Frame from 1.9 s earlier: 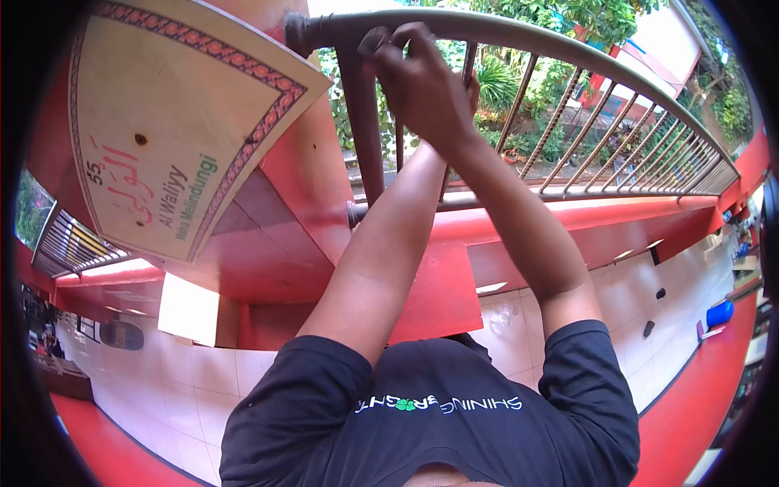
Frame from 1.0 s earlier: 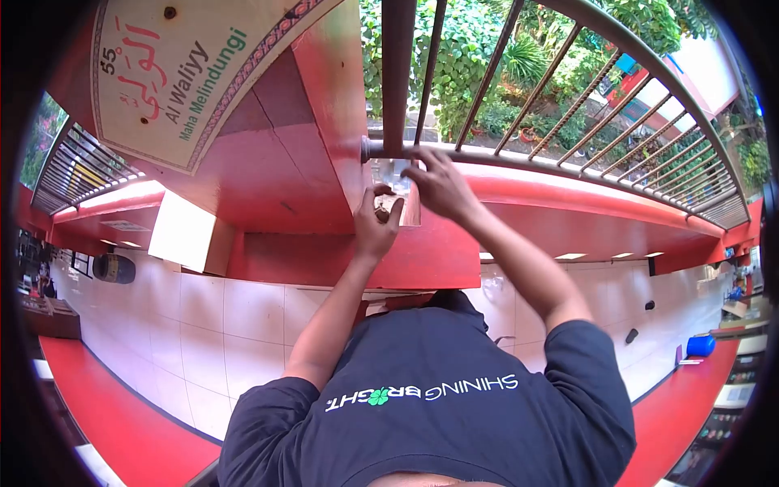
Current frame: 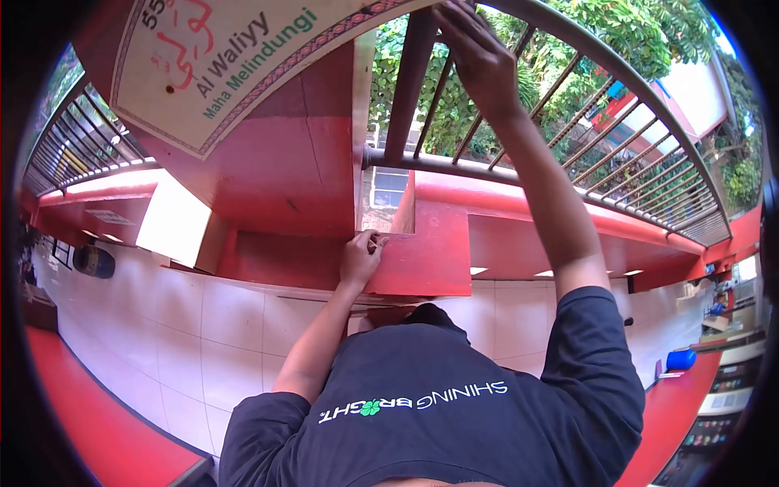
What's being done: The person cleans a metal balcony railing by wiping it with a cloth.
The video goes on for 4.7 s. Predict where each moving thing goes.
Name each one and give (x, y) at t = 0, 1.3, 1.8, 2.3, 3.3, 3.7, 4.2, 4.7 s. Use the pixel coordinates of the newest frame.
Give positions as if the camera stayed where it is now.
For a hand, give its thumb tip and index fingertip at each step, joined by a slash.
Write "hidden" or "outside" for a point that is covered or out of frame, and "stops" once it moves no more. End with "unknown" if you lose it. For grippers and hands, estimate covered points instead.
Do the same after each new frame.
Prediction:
brown sandpaper sheet: (446, 10) (424, 44) hidden hidden hidden (420, 116) (404, 164) (392, 199)
small crumpled stained rag: (371, 245) (385, 249) stops
right hand: (444, 35)/(434, 13) (397, 65)/(423, 30) (420, 20)/outside (442, 18)/(448, 2) (418, 123)/(411, 118) (433, 104)/(413, 117) (415, 137)/(402, 140) (399, 192)/(384, 203)

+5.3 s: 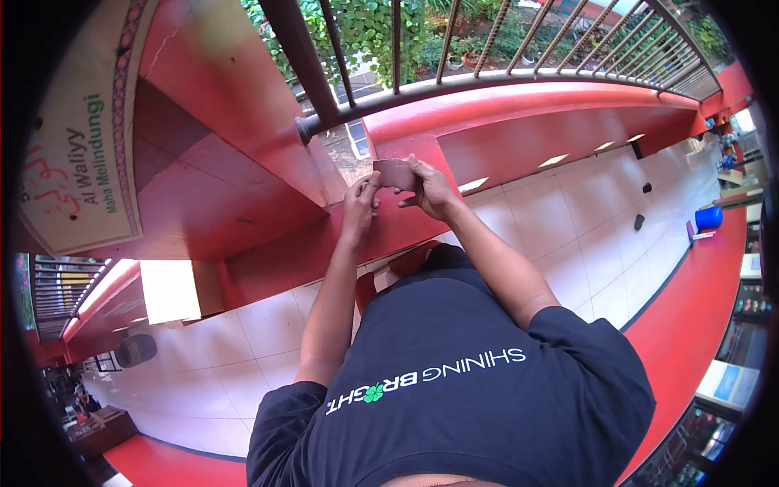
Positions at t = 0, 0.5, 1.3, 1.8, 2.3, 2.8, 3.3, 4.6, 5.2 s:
brown sandpaper sheet: (393, 174) (440, 146) (299, 82) (309, 112) (306, 112) (296, 83) (278, 80) (305, 110) (312, 107)
small crumpled stained rag: (396, 185) (429, 163) (483, 151) (494, 145) (500, 147) (498, 146) (497, 148) (502, 23) (502, 25)
left hand: (376, 175)/(374, 182) (434, 147)/(435, 150) (301, 80)/(298, 71) (302, 101)/(305, 95) (301, 105)/(306, 101) (293, 80)/(295, 78) (290, 88)/(296, 82) (302, 104)/(306, 106) (312, 96)/(311, 98)
right hand: (414, 155)/(394, 163) (421, 172)/(418, 164) (485, 145)/(481, 148) (497, 141)/(491, 142) (502, 142)/(497, 144) (499, 141)/(493, 144) (497, 143)/(492, 146) (521, 4)/(492, 6) (518, 6)/(489, 9)

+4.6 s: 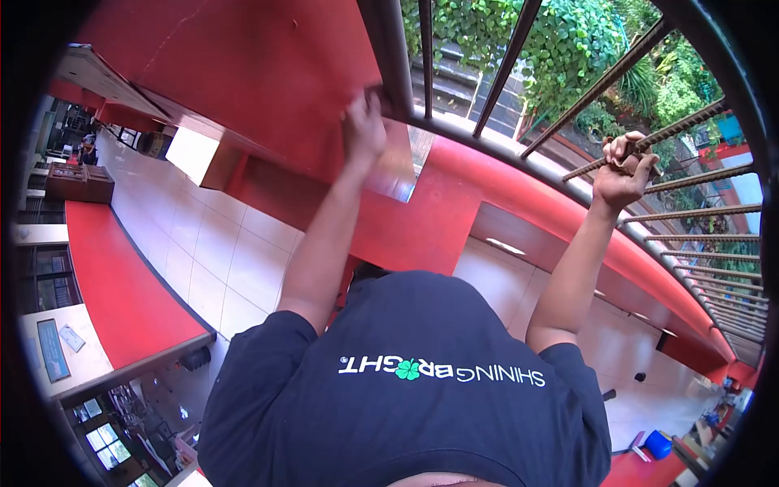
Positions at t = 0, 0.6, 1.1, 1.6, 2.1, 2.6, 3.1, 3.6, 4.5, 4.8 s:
brown sandpaper sheet: (375, 95) (380, 98) (364, 52) outside (373, 73) (375, 83) outside (345, 12) (371, 71) (378, 84)
left hand: (372, 88)/(380, 91) (385, 88)/(389, 87) (359, 45)/(378, 45) outside (374, 67)/(386, 67) (376, 67)/(387, 69) outside (346, 7)/(363, 5) (373, 65)/(386, 64) (382, 79)/(393, 83)
right hand: (660, 158)/(630, 134) (656, 159)/(626, 134) (652, 157)/(625, 136) (653, 159)/(626, 136) (656, 160)/(625, 139) (657, 157)/(626, 138) (653, 151)/(623, 149) (653, 152)/(625, 140) (650, 150)/(620, 150) (649, 150)/(619, 152)

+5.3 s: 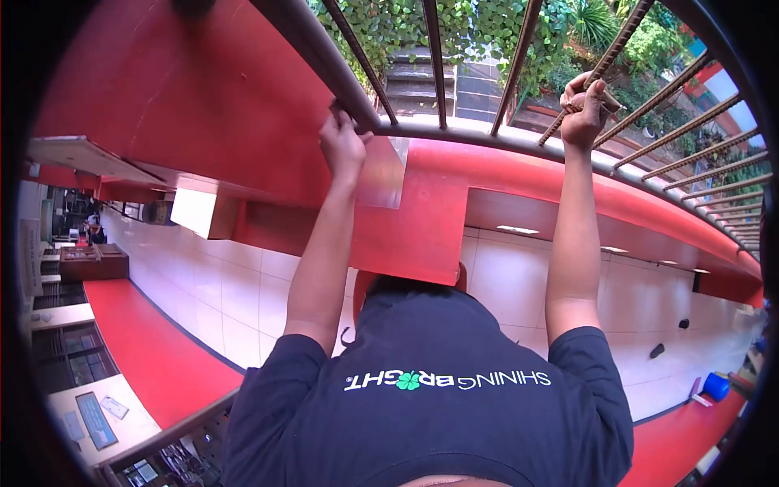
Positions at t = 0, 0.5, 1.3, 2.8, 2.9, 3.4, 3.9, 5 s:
brown sandpaper sheet: (340, 110) (337, 98) (274, 84) (287, 46) (298, 69) (310, 46) (324, 73) (318, 84)
left hand: (340, 108)/(347, 100) (336, 115)/(339, 105) (294, 89)/(283, 95) (301, 48)/(310, 32) (275, 57)/(292, 34) (340, 31)/(325, 27) (341, 50)/(334, 59) (349, 79)/(296, 71)

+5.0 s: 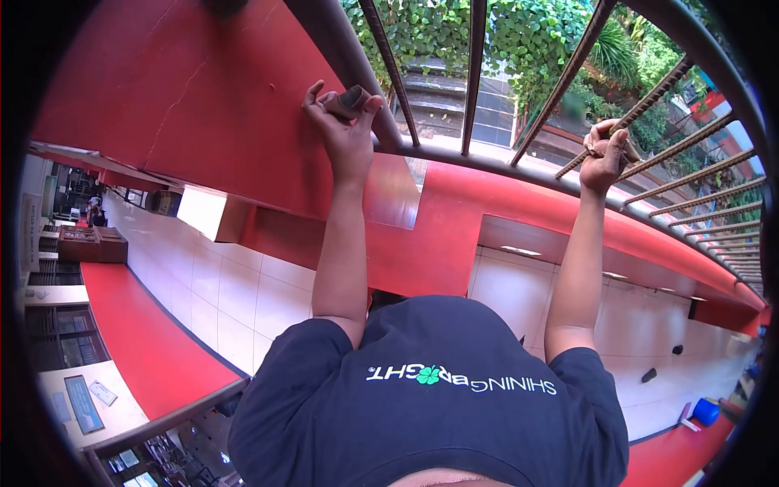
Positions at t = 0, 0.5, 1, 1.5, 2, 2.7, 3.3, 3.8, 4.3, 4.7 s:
brown sandpaper sheet: (348, 102) (356, 91) (350, 100) (364, 98) (367, 97) (372, 110) (361, 91) (366, 103) (366, 103) (373, 115)
small crumpled stained rag: (599, 149) (601, 149) (600, 149) (522, 122) (489, 45) stops
left hand: (381, 100)/(325, 85) (399, 81)/(335, 89) (340, 106)/(358, 103) (369, 94)/(352, 77) (388, 86)/(362, 79) (390, 89)/(369, 90) (381, 69)/(365, 73) (387, 87)/(373, 93) (389, 84)/(379, 88) (396, 97)/(386, 94)
right hand: (624, 132)/(600, 137) (626, 132)/(603, 148) (625, 133)/(601, 142) (487, 101)/(501, 93) (451, 36)/(456, 53) (453, 40)/(457, 58) stops

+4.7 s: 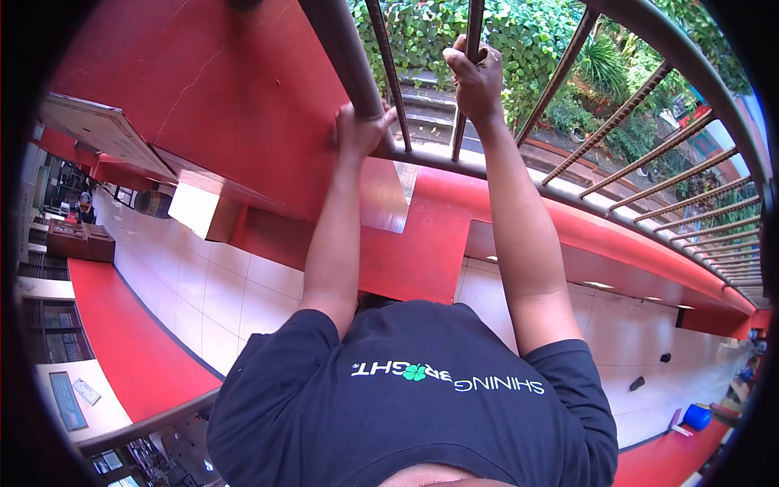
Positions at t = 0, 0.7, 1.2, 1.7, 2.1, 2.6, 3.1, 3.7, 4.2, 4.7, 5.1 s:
brown sandpaper sheet: (369, 118) (331, 68) (377, 81) (384, 102) (362, 125) (351, 109) (326, 75) (322, 53) (349, 60) (375, 68) (318, 38)
small crumpled stained rag: (483, 55) (483, 54) (482, 56) (482, 55) (482, 55) (482, 55) (484, 55) (482, 56) (482, 54) (485, 58) (583, 142)
left hand: (391, 103)/(382, 99) (337, 64)/(354, 41) (314, 70)/(365, 66) (326, 95)/(378, 91) (335, 110)/(373, 112) (330, 102)/(359, 109) (313, 81)/(337, 100) (311, 48)/(339, 49) (320, 65)/(357, 68) (329, 68)/(355, 70) (303, 35)/(340, 44)
right hand: (445, 51)/(450, 64) (446, 52)/(454, 67) (446, 50)/(454, 65) (445, 52)/(458, 71) (446, 52)/(454, 68) (446, 52)/(453, 68) (447, 51)/(455, 68) (448, 53)/(456, 67) (446, 53)/(455, 68) (447, 54)/(457, 70) (568, 114)/(577, 113)

